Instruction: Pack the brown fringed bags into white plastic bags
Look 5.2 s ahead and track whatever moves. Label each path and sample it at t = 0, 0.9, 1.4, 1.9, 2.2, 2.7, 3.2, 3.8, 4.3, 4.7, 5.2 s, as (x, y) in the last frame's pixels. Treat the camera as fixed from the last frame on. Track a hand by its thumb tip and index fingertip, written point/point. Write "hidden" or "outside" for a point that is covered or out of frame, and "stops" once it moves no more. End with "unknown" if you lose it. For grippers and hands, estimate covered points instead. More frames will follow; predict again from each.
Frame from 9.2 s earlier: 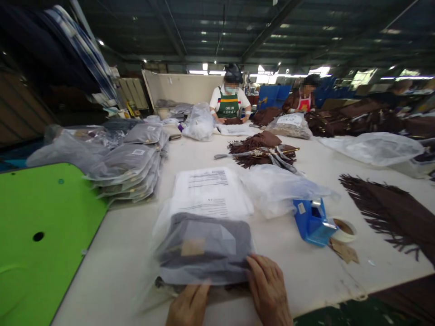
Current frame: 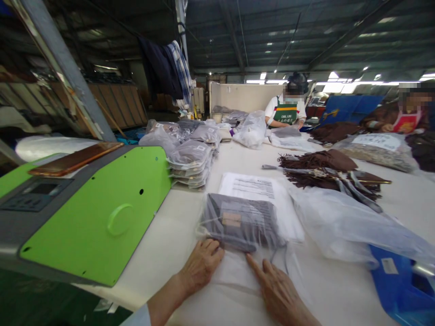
brown bag in a translucent white plastic bag: (241, 230) (241, 229) (241, 229) (243, 230) (242, 249) (240, 251) (242, 252) (239, 251) stops
left hand: (218, 256)/(225, 251) (182, 245)/(202, 246) (192, 249)/(195, 247) (195, 232)/(198, 241) (187, 242)/(193, 245) (190, 248)/(191, 249) (178, 278)/(185, 273) (192, 245)/(190, 253) (184, 242)/(192, 239) (191, 233)/(186, 238) (244, 258)/(242, 250)
right hand: (271, 283)/(247, 256) (305, 276)/(292, 260) unknown

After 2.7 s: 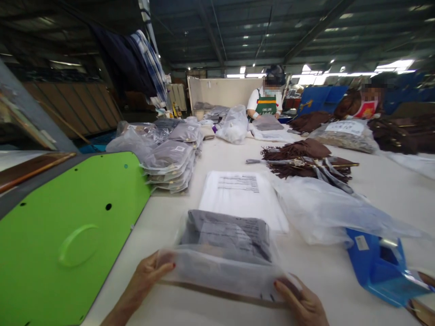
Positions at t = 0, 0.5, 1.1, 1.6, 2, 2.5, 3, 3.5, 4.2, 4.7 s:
left hand: (172, 261)/(174, 261) (157, 299)/(168, 289) (175, 256)/(173, 265) (166, 254)/(176, 249) (172, 243)/(168, 249) (230, 260)/(228, 252) (221, 261)/(227, 256) (224, 258)/(228, 255) (242, 250)/(244, 254) (251, 254)/(253, 258)
right hand: (276, 283)/(272, 279) (282, 322)/(274, 309) (277, 278)/(273, 276) (276, 274)/(270, 271) (272, 271)/(273, 279) (271, 268)/(273, 278) stops

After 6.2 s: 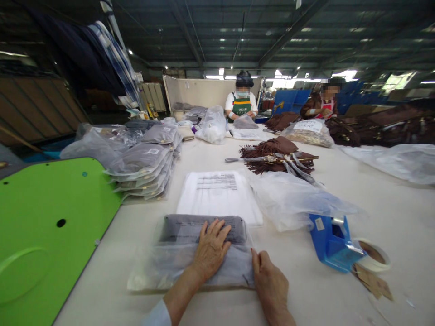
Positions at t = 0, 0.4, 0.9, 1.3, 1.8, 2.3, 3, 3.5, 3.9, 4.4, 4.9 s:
brown bag in a translucent white plastic bag: (201, 252) (201, 249) (199, 243) (200, 243) (200, 245) (200, 253) (199, 252) (201, 249) stops
left hand: (225, 242)/(231, 228) (226, 241)/(231, 229) (227, 241)/(231, 229) (227, 241)/(231, 230) (226, 241)/(231, 229) (225, 240)/(230, 229) (224, 238)/(229, 228) (225, 238)/(229, 229) (216, 247)/(216, 224) (159, 262)/(161, 249) (161, 258)/(149, 256)
right hand: (254, 254)/(258, 264) (263, 254)/(266, 266) (360, 230)/(352, 246) unknown

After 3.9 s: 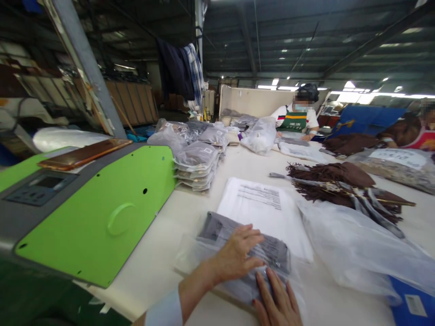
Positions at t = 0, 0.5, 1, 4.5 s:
left hand: (259, 265)/(261, 240) (201, 253)/(205, 241) (203, 249)/(194, 243) (203, 245)/(198, 240)
right hand: (256, 299)/(258, 277) (255, 299)/(259, 275) (256, 299)/(259, 275) (229, 268)/(232, 278)

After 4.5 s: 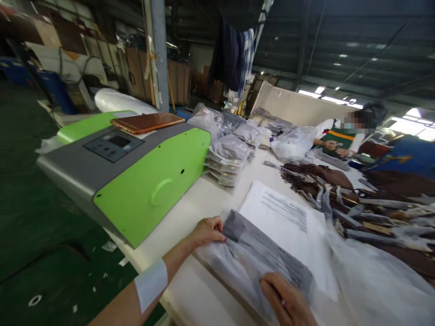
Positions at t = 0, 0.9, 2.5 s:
brown bag in a translucent white plastic bag: (258, 267) (248, 257) (266, 269)
left hand: (224, 240)/(220, 233) (223, 238)/(221, 234) (200, 235)/(193, 231)
right hand: (257, 277)/(256, 287) (233, 240)/(237, 239) (272, 289)/(258, 262)

